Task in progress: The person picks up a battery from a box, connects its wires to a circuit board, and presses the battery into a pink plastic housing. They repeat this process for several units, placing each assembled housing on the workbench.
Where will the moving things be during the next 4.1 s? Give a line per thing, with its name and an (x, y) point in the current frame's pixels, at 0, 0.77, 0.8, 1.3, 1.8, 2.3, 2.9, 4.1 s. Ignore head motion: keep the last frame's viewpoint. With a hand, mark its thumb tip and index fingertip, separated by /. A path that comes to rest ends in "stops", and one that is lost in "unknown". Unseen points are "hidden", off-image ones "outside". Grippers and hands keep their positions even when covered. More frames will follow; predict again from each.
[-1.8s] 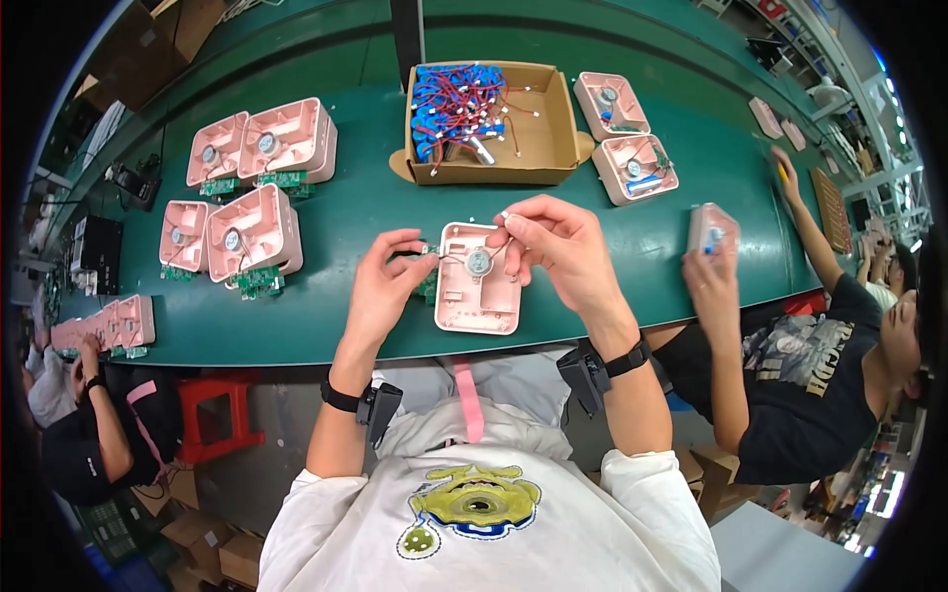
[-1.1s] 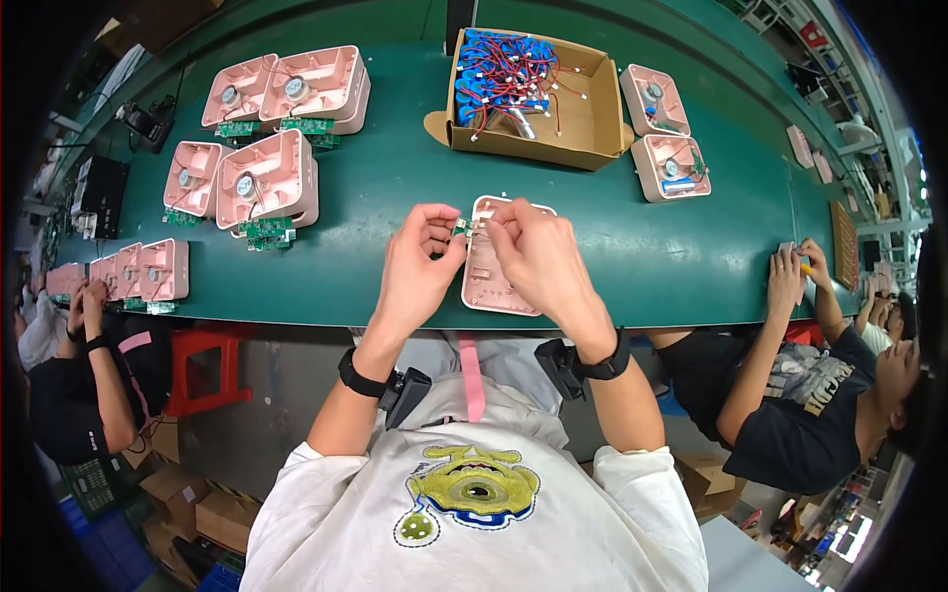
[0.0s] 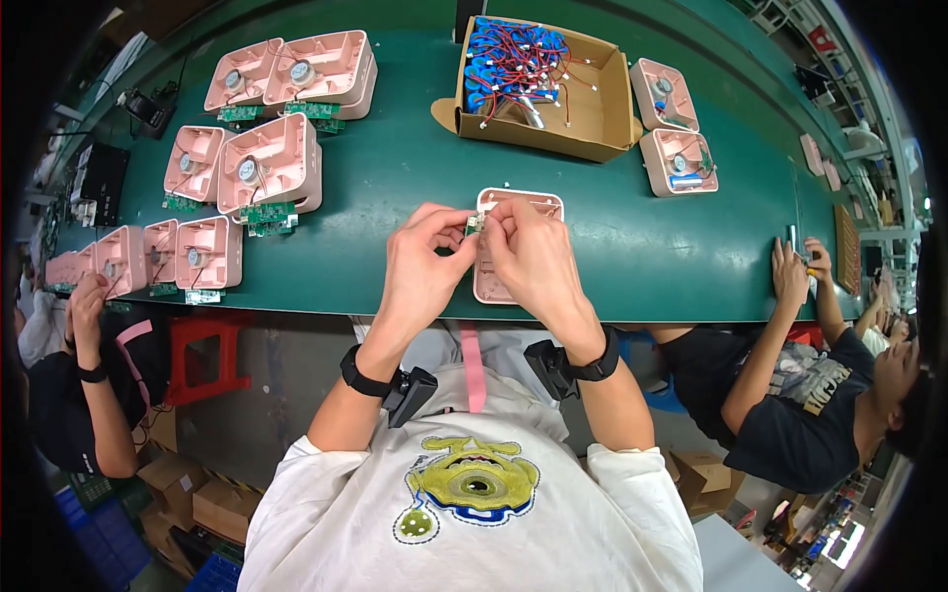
green circuit board: (474, 226) (464, 214) (467, 213) (468, 213) (464, 217) (466, 212) (475, 221) (488, 252)
blue battery with wires: hidden hidden hidden (491, 88) (565, 153) (533, 233) hidden (535, 263)
left hand: (472, 240)/(470, 217) (466, 228)/(467, 205) (467, 227)/(468, 205) (470, 226)/(472, 204) (465, 227)/(467, 209) (470, 222)/(468, 207) (482, 220)/(483, 202) (503, 278)/(498, 234)
right hand: (490, 223)/(496, 223) (513, 178)/(506, 168) (524, 161)/(515, 150) (507, 65)/(503, 61) (599, 79)/(591, 73) (515, 205)/(522, 198) (511, 232)/(517, 233) (540, 245)/(540, 224)

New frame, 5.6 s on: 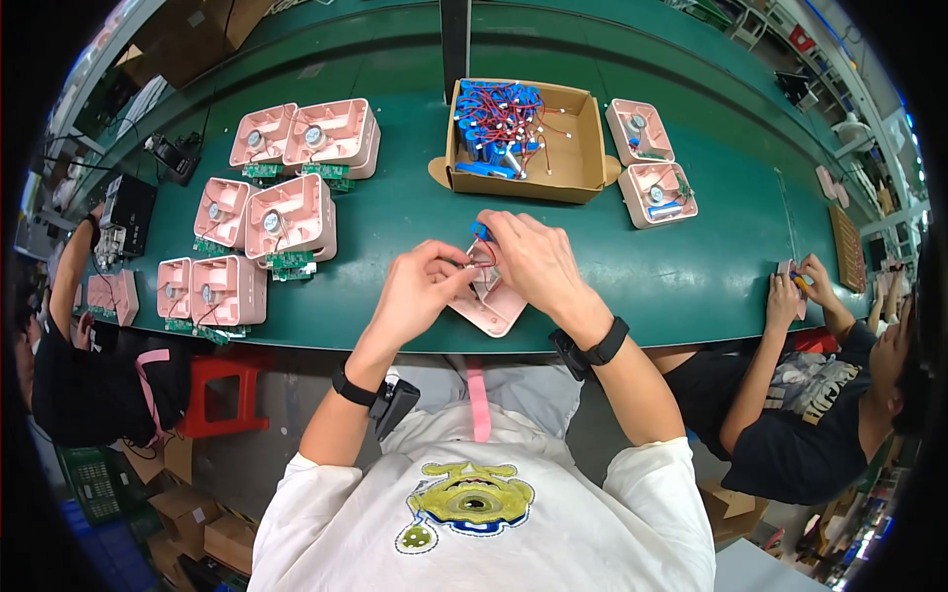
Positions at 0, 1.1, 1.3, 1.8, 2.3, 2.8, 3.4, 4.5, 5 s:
pink plastic housing with speaker: (489, 290) (477, 291) (477, 293) (479, 292) (601, 276) (691, 271) (691, 271) hidden hidden
green circuit board: (462, 272) hidden hidden (447, 284) hidden hidden hidden hidden hidden
blue battery with wires: (481, 232) (465, 262) (463, 263) (470, 270) (587, 268) (683, 269) hidden hidden hidden
stack of pink housings with boards: (222, 212) (222, 212) (222, 212) (222, 212) (222, 212) (222, 212) (239, 205) (269, 203) (269, 203)
stack of pink housings with boards: (289, 219) (289, 219) (289, 219) (289, 219) (289, 219) (289, 219) (293, 218) (351, 205) (351, 205)
green circuit board: hidden hidden hidden hidden hidden hidden hidden (206, 335) (226, 340)
left hand: (471, 278)/(464, 262) (448, 273)/(453, 252) (448, 276)/(451, 255) (454, 294)/(451, 259) (531, 330)/(540, 285) (195, 242)/(180, 236) (236, 212)/(227, 214) (164, 237)/(153, 233) (186, 291)/(190, 283)
right hand: (486, 245)/(486, 222) (487, 268)/(472, 245) (485, 271)/(465, 245) (493, 274)/(471, 257) (572, 311)/(601, 276) (582, 271)/(607, 212) (334, 259)/(331, 234) (335, 331)/(308, 272) (277, 333)/(249, 279)

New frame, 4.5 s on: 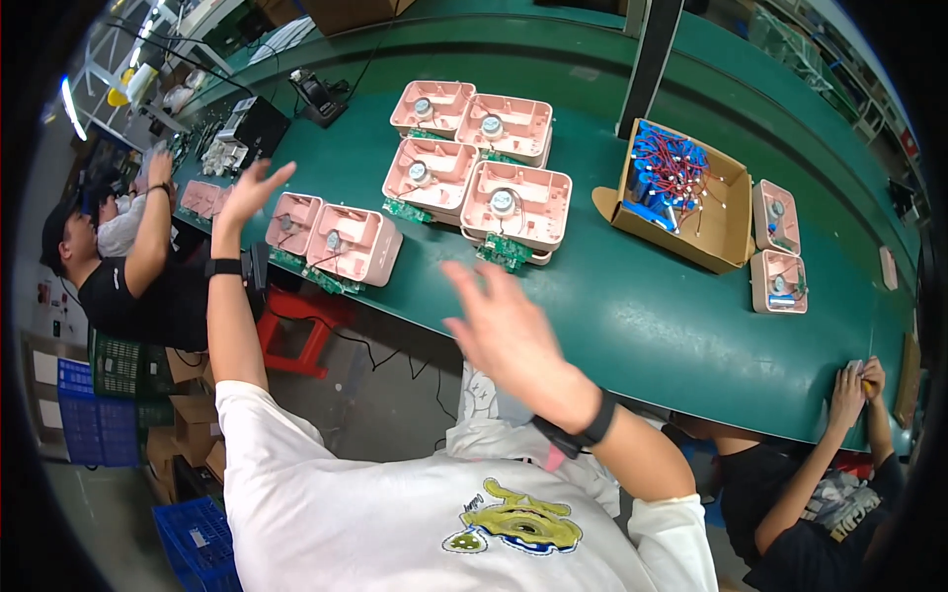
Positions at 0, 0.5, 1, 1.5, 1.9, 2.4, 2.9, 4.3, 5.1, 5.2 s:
stack of pink housings with boards: (293, 225) (304, 234) (378, 275) (591, 326) (649, 281) (637, 268) stops
pink plastic housing with speaker: (344, 241) (360, 251) (459, 305) (671, 357) (707, 339) (692, 351) (698, 361) stops
pink plastic housing with speaker: (376, 258) (384, 266) (460, 324) (661, 372) (691, 354) (682, 307) stops
green circuit board: (329, 280) (341, 290) (430, 347) (634, 401) (659, 367) (630, 355) (635, 338) (667, 336) (659, 328) (658, 333)
left hand: (296, 170)/(283, 162) (302, 228)/(306, 222) (373, 274)/(368, 252) (556, 347)/(551, 303) (610, 303)/(588, 252) (622, 365)/(615, 337) (641, 349)/(632, 333) (655, 349)/(673, 325) (654, 342)/(660, 322) (656, 344)/(661, 323)
right hand: (465, 319)/(462, 255) (393, 301)/(383, 240) (489, 363)/(489, 298) (669, 404)/(693, 342) (691, 388)/(733, 335) (683, 400)/(701, 357) (713, 336)/(714, 325) (680, 343)/(687, 337) (728, 250)/(714, 239) (713, 233)/(698, 225)

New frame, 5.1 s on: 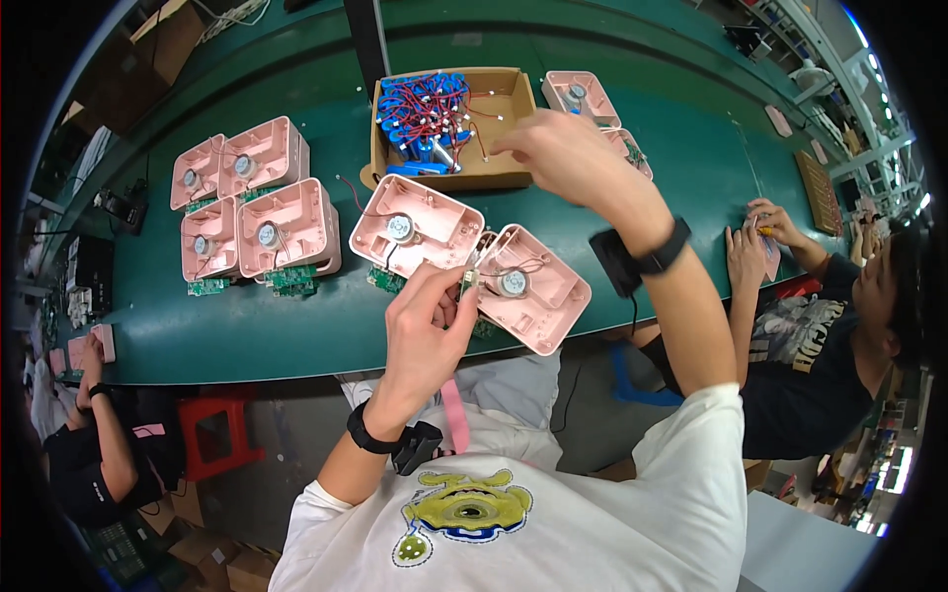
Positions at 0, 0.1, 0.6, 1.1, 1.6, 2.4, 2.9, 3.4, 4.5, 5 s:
pink plastic housing with speaker: (530, 289) (530, 289) (530, 289) (530, 289) (530, 289) (530, 289) (530, 289) (530, 289) (514, 281) (662, 235)
green circuit board: (468, 278) (470, 284) (463, 283) (460, 277) (466, 283) (467, 282) (467, 282) (470, 281) hidden (672, 257)
blue battery with wires: hidden hidden (481, 139) (530, 194) (543, 253) hidden hidden hidden (530, 267) (674, 228)
left hand: (471, 295)/(465, 272) (473, 295)/(468, 273) (468, 296)/(463, 272) (464, 290)/(457, 273) (471, 292)/(464, 279) (473, 289)/(465, 283) (470, 287)/(464, 280) (474, 289)/(469, 275) (494, 340)/(498, 311) (432, 324)/(421, 317)
right hand: (518, 161)/(499, 157) (503, 150)/(484, 150) (492, 102)/(476, 106) (563, 146)/(547, 144) (533, 215)/(531, 216) (488, 283)/(494, 271) (486, 284)/(495, 277) (487, 280)/(495, 267) (532, 331)/(556, 253) (656, 258)/(688, 227)

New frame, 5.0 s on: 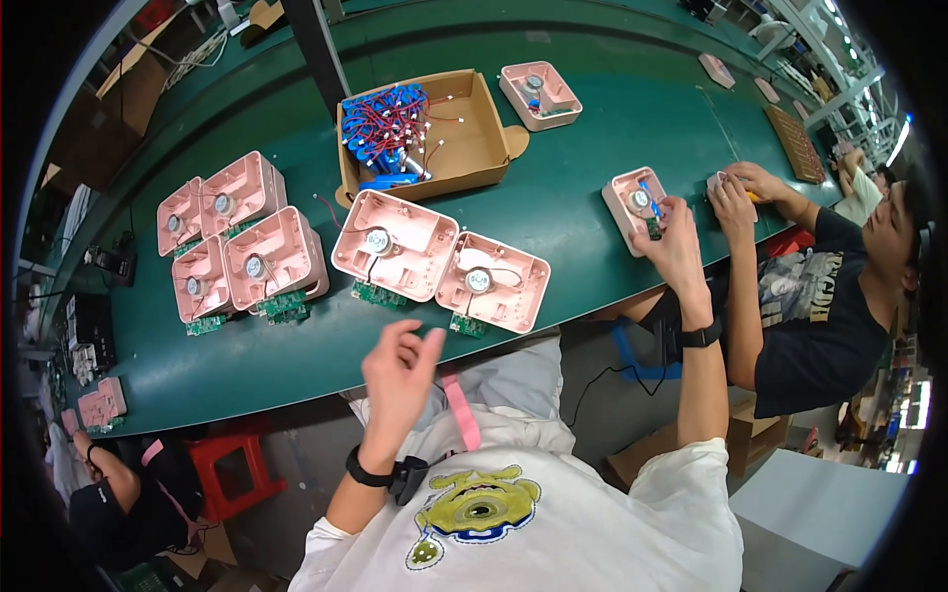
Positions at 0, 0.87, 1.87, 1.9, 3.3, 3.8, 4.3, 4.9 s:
pink plastic housing with speaker: (493, 281) (508, 282) (525, 283) stops
green circuit board: (468, 324) (477, 303) (483, 292) stops
left hand: (424, 331)/(412, 326) (488, 304)/(470, 308) (492, 298)/(475, 286) (492, 298)/(475, 286) (497, 301)/(489, 287) stops
right hand: (637, 233)/(664, 196) (540, 284)/(516, 263) (546, 251)/(539, 249) (546, 251)/(538, 250) (512, 291)/(516, 285) stops

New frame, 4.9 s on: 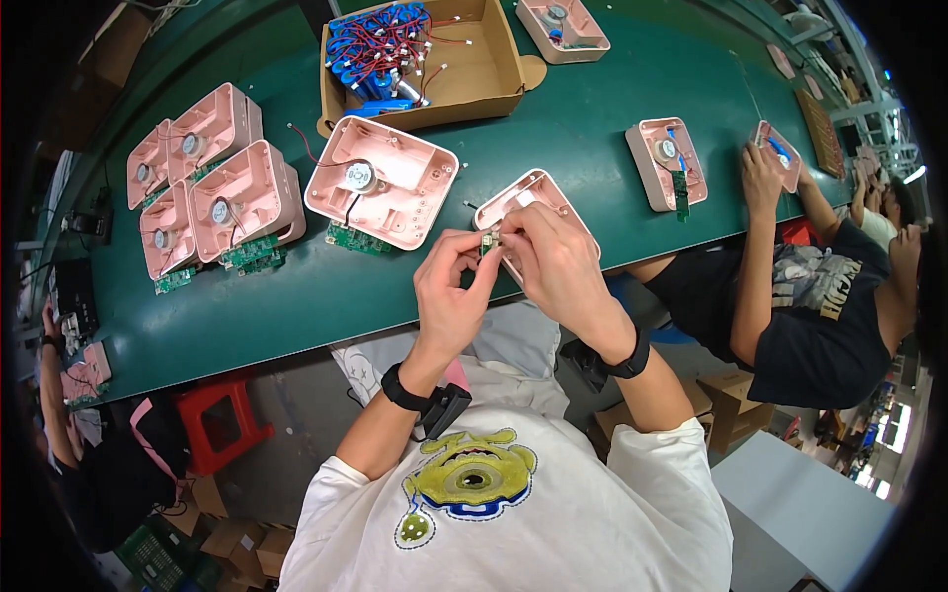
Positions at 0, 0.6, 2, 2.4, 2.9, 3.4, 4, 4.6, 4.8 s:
blue battery with wires: hidden hidden (544, 150) (599, 200) hidden hidden hidden (550, 225) (547, 227)
left hand: (498, 253)/(486, 236) (490, 248)/(475, 232) (493, 251)/(484, 235) (492, 249)/(483, 233) (496, 238)/(484, 228) (498, 240)/(488, 230) (496, 242)/(488, 232) (498, 241)/(494, 224) (501, 238)/(496, 215)
right hand: (513, 240)/(516, 234) (515, 80)/(515, 70) (586, 101)/(569, 98) (607, 152)/(590, 151) (533, 210)/(536, 205) (515, 234)/(525, 232) (513, 234)/(520, 237) (535, 230)/(533, 211) (563, 253)/(553, 219)

